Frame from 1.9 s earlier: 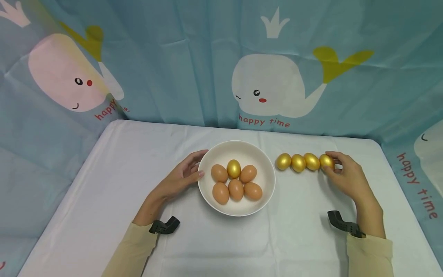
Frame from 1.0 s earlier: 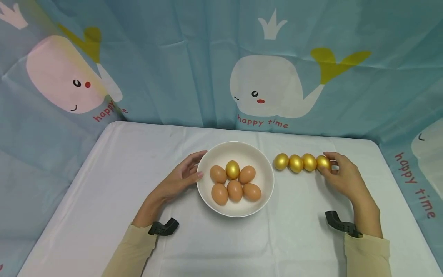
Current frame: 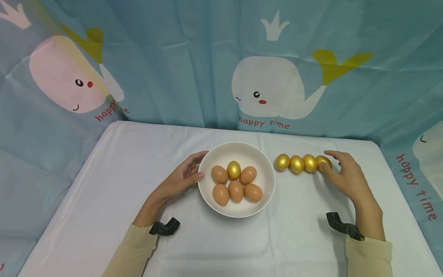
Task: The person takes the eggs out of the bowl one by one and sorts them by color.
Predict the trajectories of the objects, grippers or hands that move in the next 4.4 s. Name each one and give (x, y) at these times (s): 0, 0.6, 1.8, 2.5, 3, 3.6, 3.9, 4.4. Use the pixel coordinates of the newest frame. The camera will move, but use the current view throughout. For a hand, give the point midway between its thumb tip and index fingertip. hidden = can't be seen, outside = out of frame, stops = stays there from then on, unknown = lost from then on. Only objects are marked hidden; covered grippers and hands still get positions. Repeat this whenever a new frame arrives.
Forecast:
right hand: (321, 159) (299, 156) (241, 155) (227, 165) (229, 171) (223, 170) (220, 173) (222, 167)

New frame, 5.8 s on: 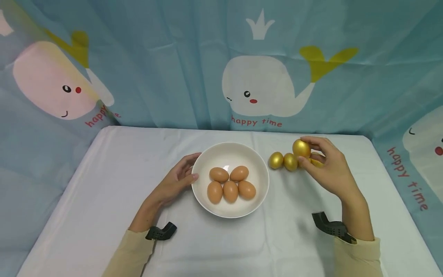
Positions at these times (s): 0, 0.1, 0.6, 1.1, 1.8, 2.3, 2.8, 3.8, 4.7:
golden egg: (301, 149) (309, 147) (333, 152) (338, 158) (333, 161) (331, 161) stops
right hand: (297, 149) (305, 148) (330, 149) (335, 156) (330, 158) (327, 159) (327, 159) (314, 151) (244, 163)

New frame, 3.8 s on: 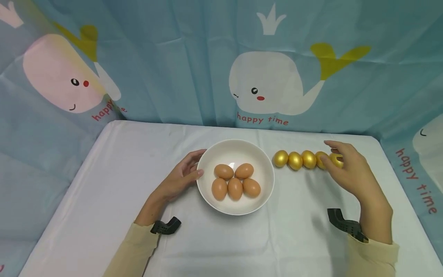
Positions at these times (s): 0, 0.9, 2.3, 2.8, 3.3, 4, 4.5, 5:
brown egg: (224, 172) (224, 172) (222, 171) (221, 171) (221, 170) (242, 156) (270, 161) (284, 179)
right hand: (321, 150) (250, 160) (215, 173) (213, 175) (213, 173) (235, 159) (265, 161) (278, 178)

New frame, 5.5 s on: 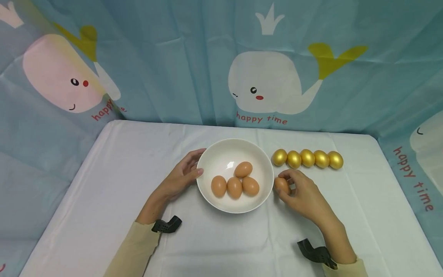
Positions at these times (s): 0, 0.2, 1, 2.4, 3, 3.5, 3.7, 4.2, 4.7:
right hand: (275, 185) (276, 186) (276, 184) (276, 182) (279, 172) (256, 164) (247, 164) (233, 167) (234, 171)

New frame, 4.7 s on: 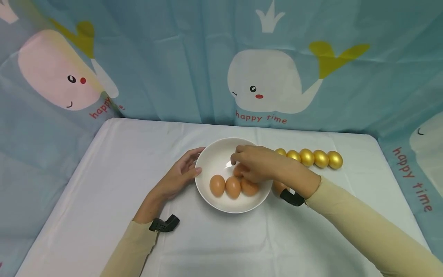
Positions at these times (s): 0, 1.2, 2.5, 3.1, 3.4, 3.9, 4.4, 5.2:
brown egg: (241, 169) (237, 167) (285, 161) (299, 178) (298, 182) (297, 185) stops
right hand: (233, 171) (233, 173) (279, 161) (294, 175) (291, 179) stops

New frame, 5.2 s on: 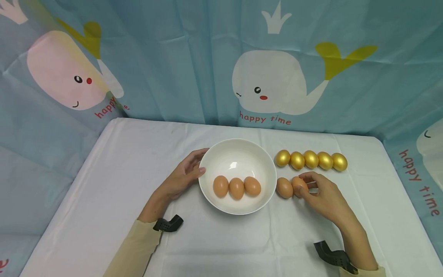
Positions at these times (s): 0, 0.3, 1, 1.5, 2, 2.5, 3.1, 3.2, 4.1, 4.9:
brown egg: (221, 186) (221, 186) (221, 186) (221, 186) (221, 186) (221, 186) (218, 190) (218, 189) (219, 178) (225, 170)
right hand: (294, 184) (294, 184) (298, 175) (282, 164) (247, 161) (223, 185) (216, 194) (214, 193) (217, 183) (221, 175)

